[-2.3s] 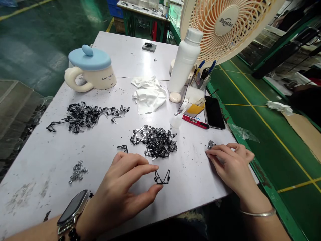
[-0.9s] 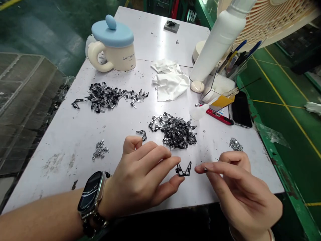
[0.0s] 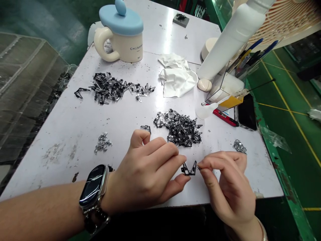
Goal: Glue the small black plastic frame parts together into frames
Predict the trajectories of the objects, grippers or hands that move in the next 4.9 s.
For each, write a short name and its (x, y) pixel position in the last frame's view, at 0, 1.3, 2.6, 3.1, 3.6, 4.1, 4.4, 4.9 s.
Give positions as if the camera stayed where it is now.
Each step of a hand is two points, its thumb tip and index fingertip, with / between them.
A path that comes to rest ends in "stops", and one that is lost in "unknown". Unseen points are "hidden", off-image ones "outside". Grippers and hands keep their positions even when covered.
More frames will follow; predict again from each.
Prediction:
black plastic V-strut frame: (189, 169) (188, 166) (188, 168) (189, 168) (192, 173) (200, 178) (199, 183) (196, 183)
tiny silver insert: (199, 167) (211, 159) (193, 165) (194, 165) hidden hidden hidden hidden
left hand: (188, 172)/(181, 163) (186, 167)/(182, 161) (185, 171)/(184, 159) (185, 173)/(184, 160) (190, 174)/(188, 163) (187, 184)/(199, 162) (199, 179)/(202, 177) (198, 182)/(193, 181)
right hand: (205, 169)/(200, 169) (211, 166)/(214, 160) (200, 166)/(199, 164) (200, 167)/(200, 164) (200, 175)/(202, 171) (204, 185)/(213, 166) (200, 182)/(206, 169) (197, 182)/(199, 169)

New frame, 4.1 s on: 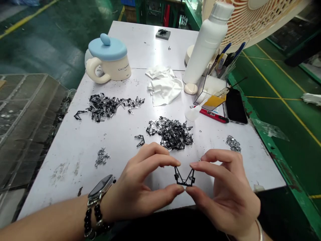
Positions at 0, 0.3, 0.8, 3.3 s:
black plastic V-strut frame: (185, 178) (183, 182) (181, 183) (169, 166)
left hand: (175, 185)/(181, 163) (181, 179)/(187, 177) (182, 182)/(180, 182) (170, 165)/(164, 166)
right hand: (190, 184)/(194, 165) (185, 182)/(188, 170) (183, 182)/(181, 170) (247, 72)/(254, 74)

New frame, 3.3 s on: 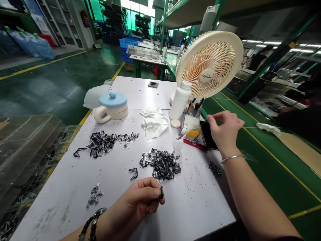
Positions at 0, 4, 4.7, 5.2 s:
right hand: (208, 117)/(213, 117) (194, 174)/(192, 160) (167, 200)/(166, 190) (169, 201)/(168, 192)

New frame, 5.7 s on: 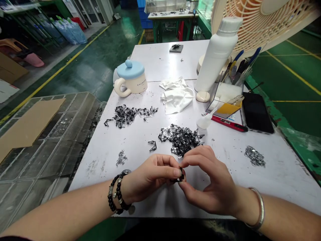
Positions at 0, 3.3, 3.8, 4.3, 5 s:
black plastic V-strut frame: (152, 145) (154, 147) (156, 132) (174, 156) (178, 156)
left hand: (184, 174)/(179, 174) (157, 132)/(156, 136) (157, 129)/(157, 134) (175, 152)/(177, 158) (172, 153)/(176, 144)

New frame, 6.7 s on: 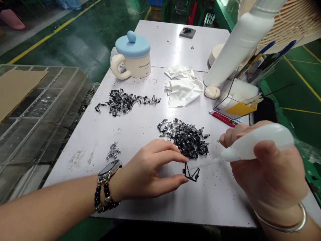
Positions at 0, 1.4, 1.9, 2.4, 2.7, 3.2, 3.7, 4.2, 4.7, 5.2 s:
black plastic V-strut frame: (191, 173) (192, 174) (191, 175) (192, 174) (192, 174) (192, 173) (192, 173) (192, 174) (192, 176) (196, 213)
small translucent glue bottle: (258, 143) (254, 146) (254, 145) (254, 145) (263, 143) (268, 144) (265, 144) (265, 144) (261, 115) (207, 118)
left hand: (186, 180)/(191, 164) (186, 178)/(191, 164) (186, 179)/(191, 164) (186, 178)/(191, 163) (185, 179)/(189, 164) (185, 179)/(188, 163) (185, 178)/(191, 163) (185, 178)/(191, 163) (187, 181)/(190, 166) (196, 227)/(197, 200)
right hand: (262, 142)/(249, 143) (253, 146)/(251, 150) (251, 146)/(251, 150) (252, 147)/(250, 149) (264, 146)/(254, 145) (266, 144)/(258, 146) (257, 141)/(257, 145) (257, 141)/(256, 147) (260, 113)/(269, 117) (209, 121)/(230, 108)

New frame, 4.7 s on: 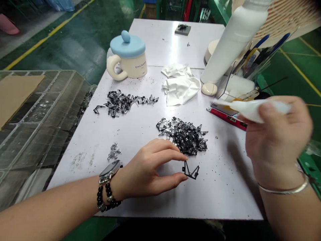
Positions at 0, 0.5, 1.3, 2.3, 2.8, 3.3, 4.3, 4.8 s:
black plastic V-strut frame: (191, 171) (195, 207) hidden (193, 221) (188, 179) (183, 160) (180, 156) (178, 158)
small translucent glue bottle: (256, 110) (205, 114) stops
tiny silver insert: hidden hidden hidden (191, 150) (206, 151) (200, 143) (183, 158) (180, 156)
left hand: (186, 177)/(188, 162) (196, 220)/(196, 194) outside (195, 232)/(194, 207) (184, 184)/(186, 169) (180, 166)/(182, 155) (175, 158)/(177, 150) (176, 160)/(177, 153)
right hand: (254, 108)/(263, 111) (206, 118)/(226, 104) (123, 152)/(126, 154) (190, 155)/(188, 146) (205, 154)/(208, 146) (199, 149)/(201, 142) (187, 160)/(186, 158) (181, 158)/(181, 157)

